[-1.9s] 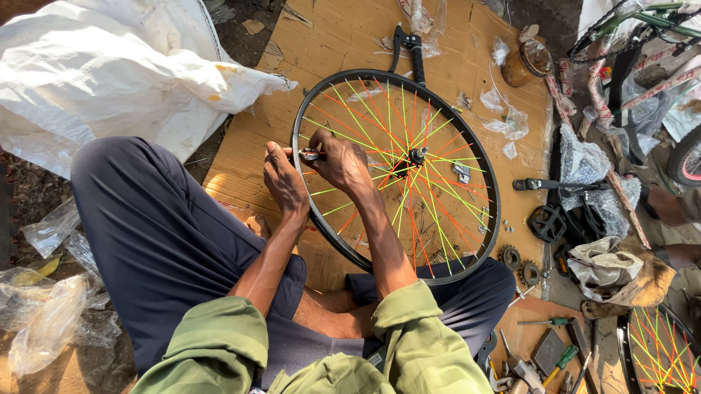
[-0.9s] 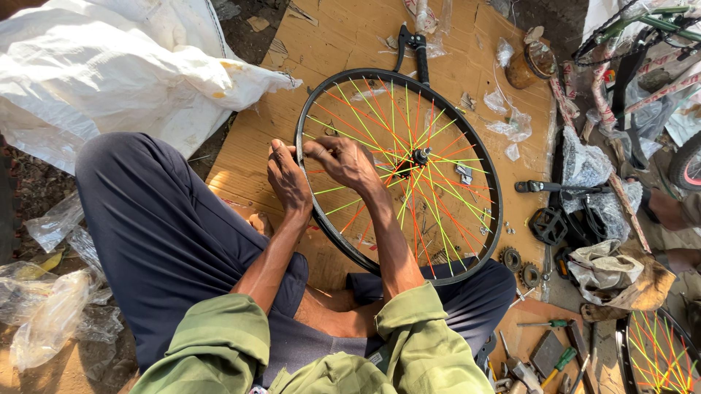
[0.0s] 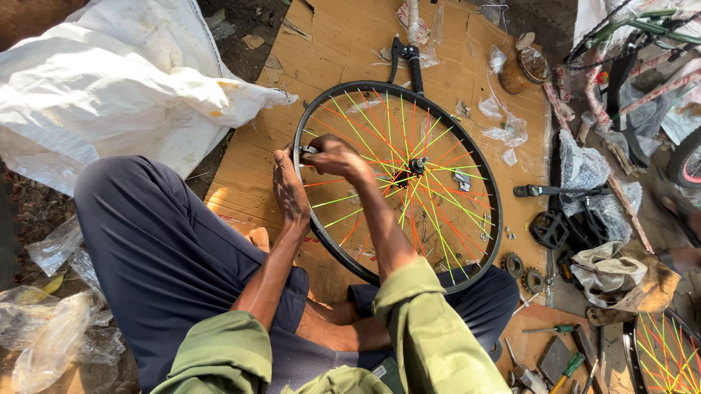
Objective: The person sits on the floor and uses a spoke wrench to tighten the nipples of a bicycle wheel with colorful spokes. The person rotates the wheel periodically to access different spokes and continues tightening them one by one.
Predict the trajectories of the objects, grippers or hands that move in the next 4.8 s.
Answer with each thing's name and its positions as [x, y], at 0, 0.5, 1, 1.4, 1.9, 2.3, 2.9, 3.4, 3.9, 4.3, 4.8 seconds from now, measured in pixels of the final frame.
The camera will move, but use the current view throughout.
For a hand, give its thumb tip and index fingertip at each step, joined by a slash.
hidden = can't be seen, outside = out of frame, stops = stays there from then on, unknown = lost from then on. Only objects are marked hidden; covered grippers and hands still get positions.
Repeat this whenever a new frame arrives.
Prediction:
round metal spoke wrench: [308, 151] [309, 155] [306, 153] [306, 153] [306, 155] [304, 153] [305, 157] [304, 156] [304, 159] [312, 158] [322, 159]
left hand: [276, 153]/[296, 143] [280, 157]/[296, 151] [276, 158]/[296, 149] [273, 157]/[294, 149] [273, 157]/[296, 151] [272, 158]/[295, 152] [274, 161]/[297, 155] [272, 158]/[298, 154] [274, 159]/[301, 161] [305, 199]/[291, 185] [275, 156]/[294, 148]
right hand: [305, 159]/[313, 158] [303, 160]/[308, 157] [307, 158]/[310, 149] [303, 156]/[306, 151] [309, 154]/[315, 151] [299, 161]/[305, 160] [304, 159]/[310, 152] [308, 165]/[313, 151] [296, 165]/[305, 163] [305, 164]/[317, 159] [319, 166]/[318, 148]

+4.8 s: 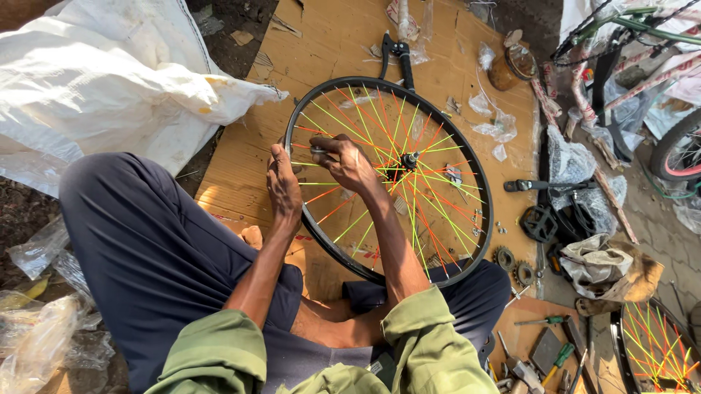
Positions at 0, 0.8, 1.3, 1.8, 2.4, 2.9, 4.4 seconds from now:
round metal spoke wrench: [318, 150] [301, 146] [300, 147] [300, 148] [300, 147] [317, 156] [295, 141]
left hand: [272, 145]/[290, 138] [269, 146]/[290, 139] [267, 146]/[289, 137] [268, 150]/[286, 138] [267, 148]/[294, 144] [294, 175]/[286, 160] [268, 143]/[293, 145]
right hand: [315, 157]/[314, 139] [300, 155]/[307, 141] [298, 157]/[303, 148] [293, 152]/[302, 152] [292, 155]/[301, 151] [313, 167]/[316, 148] [297, 140]/[305, 141]

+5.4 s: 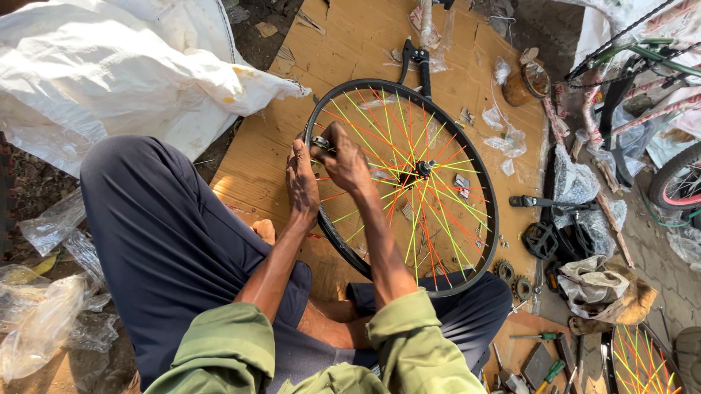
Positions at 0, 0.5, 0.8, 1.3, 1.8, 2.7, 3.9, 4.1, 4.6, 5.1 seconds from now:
right hand: [321, 147]/[328, 143] [319, 151]/[326, 150] [321, 149]/[324, 142] [313, 150]/[332, 140] [318, 139]/[322, 148] [317, 154]/[320, 153] [315, 149]/[318, 141] [314, 157]/[316, 156] [307, 149]/[316, 136] [309, 152]/[321, 146]

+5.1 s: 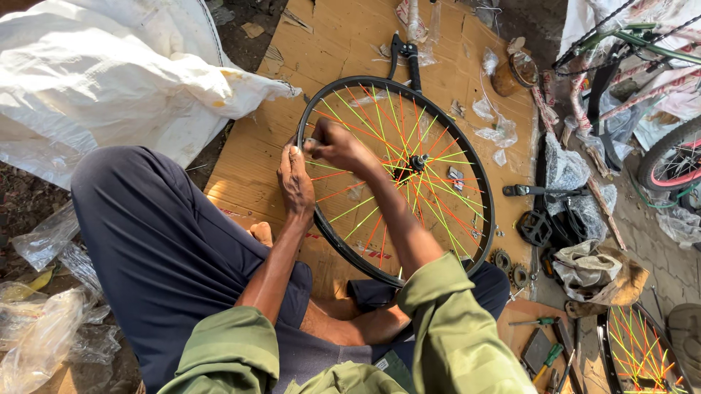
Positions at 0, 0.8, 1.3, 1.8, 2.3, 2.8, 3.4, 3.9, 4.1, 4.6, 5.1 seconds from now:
round metal spoke wrench: [310, 146] [312, 140] [305, 140] [311, 141] [315, 139] [312, 138] [298, 133] [308, 137] [303, 138] stops
left hand: [293, 148]/[306, 145] [292, 144]/[302, 138] [292, 144]/[304, 145] [290, 143]/[296, 135] [294, 143]/[303, 136] [293, 142]/[303, 136] [290, 142]/[297, 131] [292, 141]/[296, 135] [290, 144]/[297, 136] [291, 141]/[302, 141] [290, 141]/[298, 132]
right hand: [306, 149]/[318, 144] [307, 142]/[309, 137] [304, 141]/[307, 132] [307, 147]/[302, 130] [309, 140]/[317, 142] [310, 142]/[310, 138] [300, 139]/[301, 132] [304, 144]/[310, 128] [299, 139]/[304, 129] [307, 147]/[311, 141] [306, 135]/[304, 121]

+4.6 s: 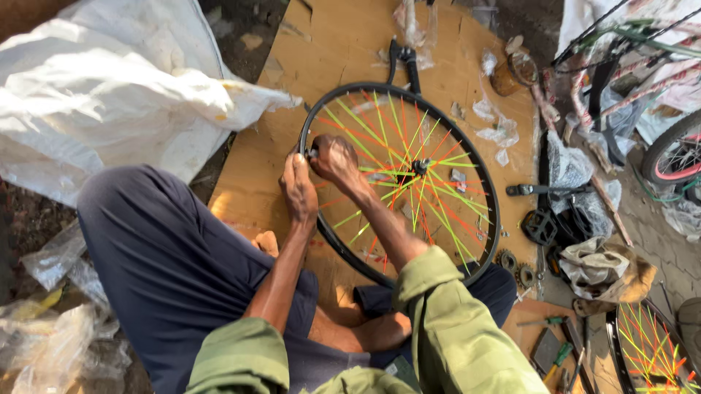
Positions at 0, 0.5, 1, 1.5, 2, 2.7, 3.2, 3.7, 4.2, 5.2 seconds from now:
round metal spoke wrench: [312, 153] [308, 154] [314, 149] [311, 151] [314, 151] [313, 148] [312, 155] [328, 155] [315, 153] [319, 134]
right hand: [312, 159]/[315, 153] [311, 148]/[308, 134] [307, 157]/[313, 141] [308, 154]/[318, 155] [311, 151]/[322, 150] [304, 159]/[316, 142] [312, 155]/[328, 154] [323, 159]/[334, 150] [315, 142]/[324, 150] [320, 139]/[319, 131]

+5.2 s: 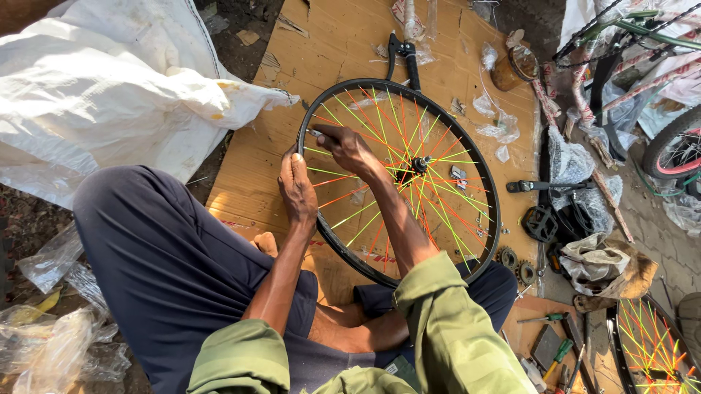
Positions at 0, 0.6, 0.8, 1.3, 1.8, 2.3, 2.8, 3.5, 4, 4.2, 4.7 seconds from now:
round metal spoke wrench: [317, 134] [315, 133] [314, 136] [332, 133] [332, 150] [318, 166] [316, 166] [316, 165] [325, 153] [313, 148] [314, 145]
left hand: [295, 153]/[303, 148] [295, 156]/[305, 152] [294, 156]/[306, 154] [296, 171]/[301, 168] [282, 161]/[298, 167] [292, 157]/[300, 174] [292, 158]/[300, 174] [292, 156]/[299, 172] [292, 152]/[307, 156] [295, 152]/[307, 149] [296, 150]/[306, 145]
right hand: [318, 139]/[317, 130] [310, 137]/[319, 128] [304, 140]/[315, 139] [323, 144]/[333, 129] [325, 173]/[318, 158] [317, 178]/[320, 162] [313, 172]/[320, 155] [315, 178]/[320, 164] [322, 158]/[322, 144] [319, 154]/[312, 144] [312, 150]/[318, 145]

